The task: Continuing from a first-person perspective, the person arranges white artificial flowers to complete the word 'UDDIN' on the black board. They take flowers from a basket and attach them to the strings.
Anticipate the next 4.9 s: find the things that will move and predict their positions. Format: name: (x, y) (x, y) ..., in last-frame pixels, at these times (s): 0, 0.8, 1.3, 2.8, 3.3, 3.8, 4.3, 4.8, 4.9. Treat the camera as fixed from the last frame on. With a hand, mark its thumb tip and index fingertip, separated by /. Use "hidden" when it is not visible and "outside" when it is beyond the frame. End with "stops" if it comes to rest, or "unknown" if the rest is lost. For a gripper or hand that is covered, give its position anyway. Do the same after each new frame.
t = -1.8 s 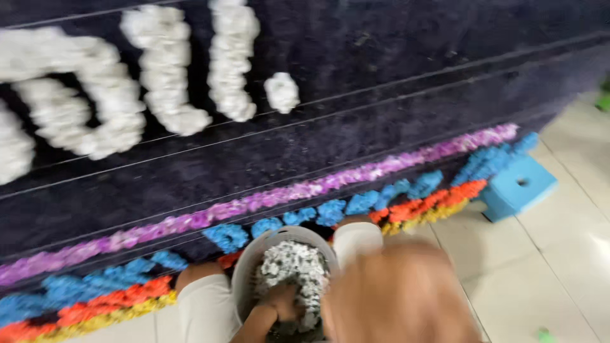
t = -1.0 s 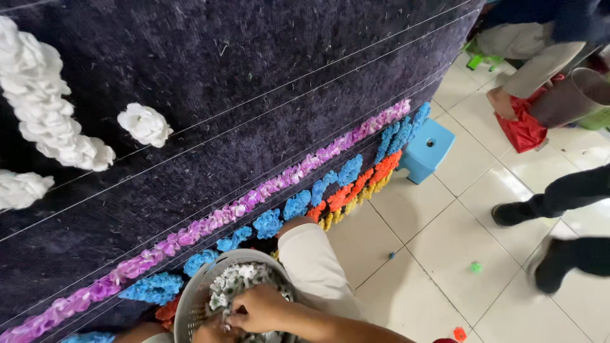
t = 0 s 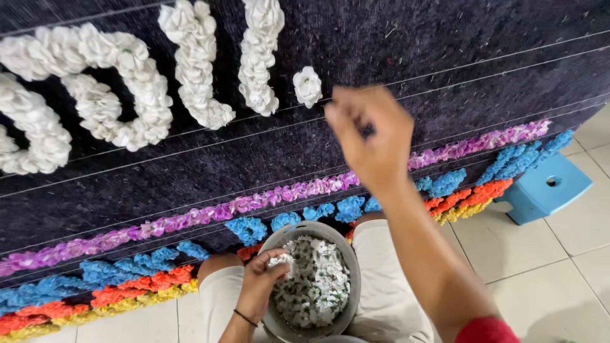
small bunch of white artificial flowers: (281, 264) (275, 159) (278, 136) (270, 129) (278, 120) (287, 110) (305, 52) (308, 62) (308, 62)
left hand: (289, 265)/(289, 257) (285, 164)/(282, 146) (289, 142)/(282, 126) (286, 130)/(291, 119) (283, 112)/(295, 104) (276, 96)/(293, 101) (304, 125)/(307, 76) (318, 280)/(311, 268) (319, 316)/(305, 308)
right hand: (325, 120)/(327, 116) (306, 76)/(317, 85) (299, 126)/(304, 134) (303, 65)/(311, 76) (321, 72)/(324, 76) (306, 63)/(321, 64) (313, 52)/(315, 62) (334, 96)/(351, 104) (313, 154)/(322, 161)

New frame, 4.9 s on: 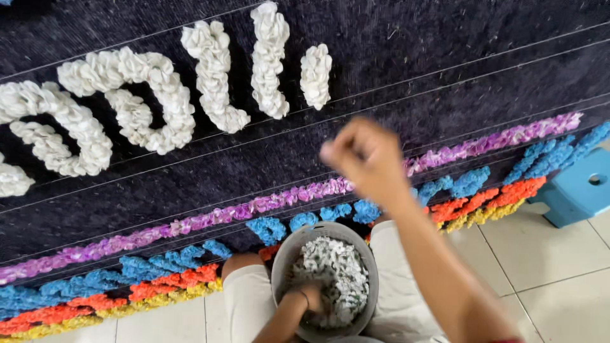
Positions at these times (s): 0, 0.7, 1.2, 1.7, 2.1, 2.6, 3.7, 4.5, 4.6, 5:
small bunch of white artificial flowers: hidden (322, 275) (304, 237) (299, 120) (294, 82) (320, 42) (326, 47) stops
left hand: (339, 317)/(326, 309) (320, 260)/(325, 271) (310, 249)/(312, 235) (304, 127)/(301, 112) (303, 97)/(287, 61) (327, 128)/(322, 66) (343, 307)/(334, 309) (323, 271)/(325, 262) (320, 267)/(327, 265) (326, 268)/(330, 267)
right hand: (327, 155)/(336, 162) (324, 275)/(324, 276) (337, 231)/(334, 226) (330, 53)/(329, 60) (318, 53)/(337, 52) (325, 40)/(328, 48) (339, 297)/(342, 295) (318, 267)/(318, 266) (320, 262)/(315, 256) (324, 266)/(315, 262)

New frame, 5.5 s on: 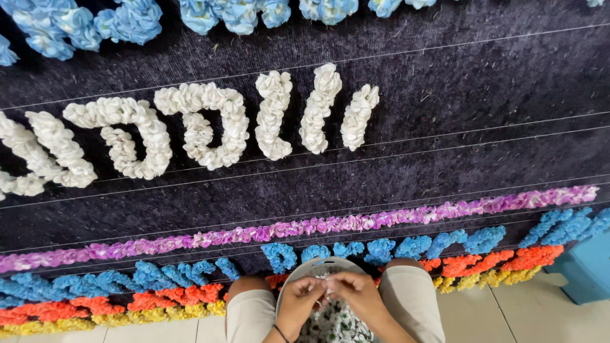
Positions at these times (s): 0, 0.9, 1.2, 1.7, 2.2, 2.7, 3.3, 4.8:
small bunch of white artificial flowers: (326, 283) (345, 154) (353, 124) (371, 83) (376, 78) stops
small bunch of white artificial flowers: hidden hidden hidden hidden hidden (329, 305) (320, 296) (320, 157)
left hand: (328, 285)/(330, 289) (339, 148)/(345, 160) (349, 124)/(361, 131) (372, 162)/(375, 116) outside/(334, 333) (333, 302)/(335, 301) (329, 297)/(327, 296) (323, 156)/(331, 158)
right hand: (330, 285)/(325, 283) (370, 90)/(374, 96) (362, 131)/(364, 122) (374, 80)/(386, 90) (340, 241)/(346, 243) (331, 302)/(333, 311) (329, 302)/(324, 297) (385, 93)/(396, 98)

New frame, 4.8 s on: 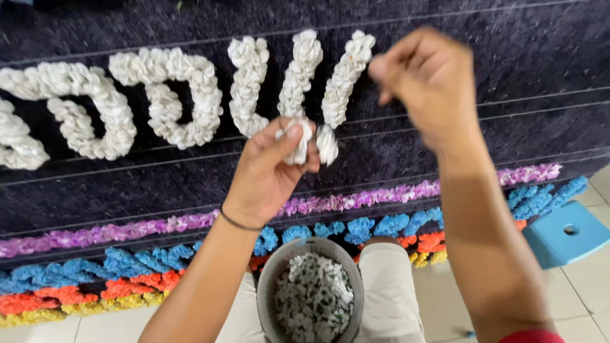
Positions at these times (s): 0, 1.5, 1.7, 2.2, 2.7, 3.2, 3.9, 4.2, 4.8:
small bunch of white artificial flowers: (298, 140) (350, 112) (350, 107) (300, 158) (284, 157) (270, 163) (277, 138) (288, 136) (287, 147)
left hand: (301, 139)/(310, 141) (355, 119)/(352, 56) (359, 112)/(354, 57) (311, 132)/(312, 158) (273, 125)/(290, 151) (242, 131)/(272, 138) (289, 148)/(294, 137) (297, 148)/(304, 125) (301, 149)/(306, 135)
right hand: (368, 71)/(379, 76) (368, 43)/(369, 44) (361, 35)/(374, 35) (334, 97)/(335, 98) (300, 73)/(325, 84) (290, 168)/(298, 167) (314, 100)/(315, 94) (307, 83)/(310, 82) (320, 106)/(323, 111)

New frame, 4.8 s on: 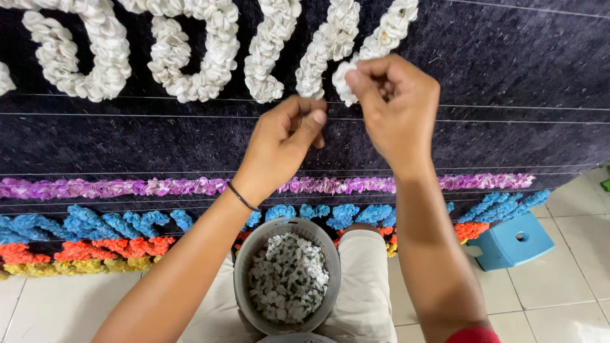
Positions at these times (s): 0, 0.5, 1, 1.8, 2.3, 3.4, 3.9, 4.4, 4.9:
small bunch of white artificial flowers: (304, 118) (301, 127) (344, 73) (343, 65) stops
small bunch of white artificial flowers: hidden hidden hidden hidden (282, 270) (302, 186) (291, 154) (318, 123) (347, 87)
left hand: (319, 121)/(325, 108) (300, 110)/(322, 107) (328, 156)/(337, 141) (291, 302)/(288, 304) (287, 263)/(289, 262) (300, 166)/(319, 179) (306, 159)/(308, 158) (322, 146)/(315, 97) (313, 198)/(314, 167)
right hand: (351, 78)/(352, 84) (331, 81)/(346, 86) (346, 73)/(349, 76) (293, 284)/(291, 283) (294, 268)/(300, 270) (304, 193)/(308, 175) (346, 84)/(349, 86) (323, 122)/(323, 119) (348, 84)/(361, 100)

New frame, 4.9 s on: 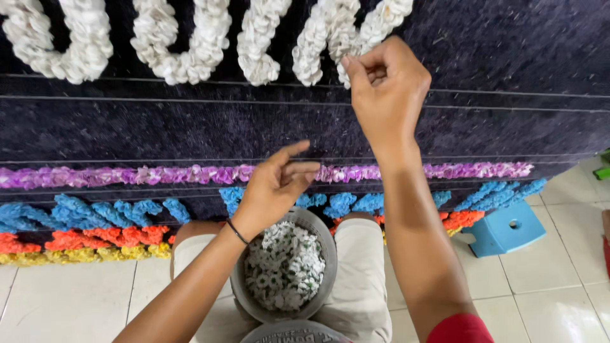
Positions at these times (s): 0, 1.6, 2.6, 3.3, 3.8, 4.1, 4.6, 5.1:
gray plastic basket of white flowers: (283, 266) (283, 266) (284, 278) (311, 256) (312, 265) (317, 262) (317, 255) (317, 255)
left hand: (310, 187)/(310, 155) (277, 305)/(273, 299) (287, 320)/(283, 317) (254, 241)/(253, 243) (321, 290)/(316, 281) (329, 307)/(329, 293) (311, 257)/(307, 258) (309, 252)/(312, 248)

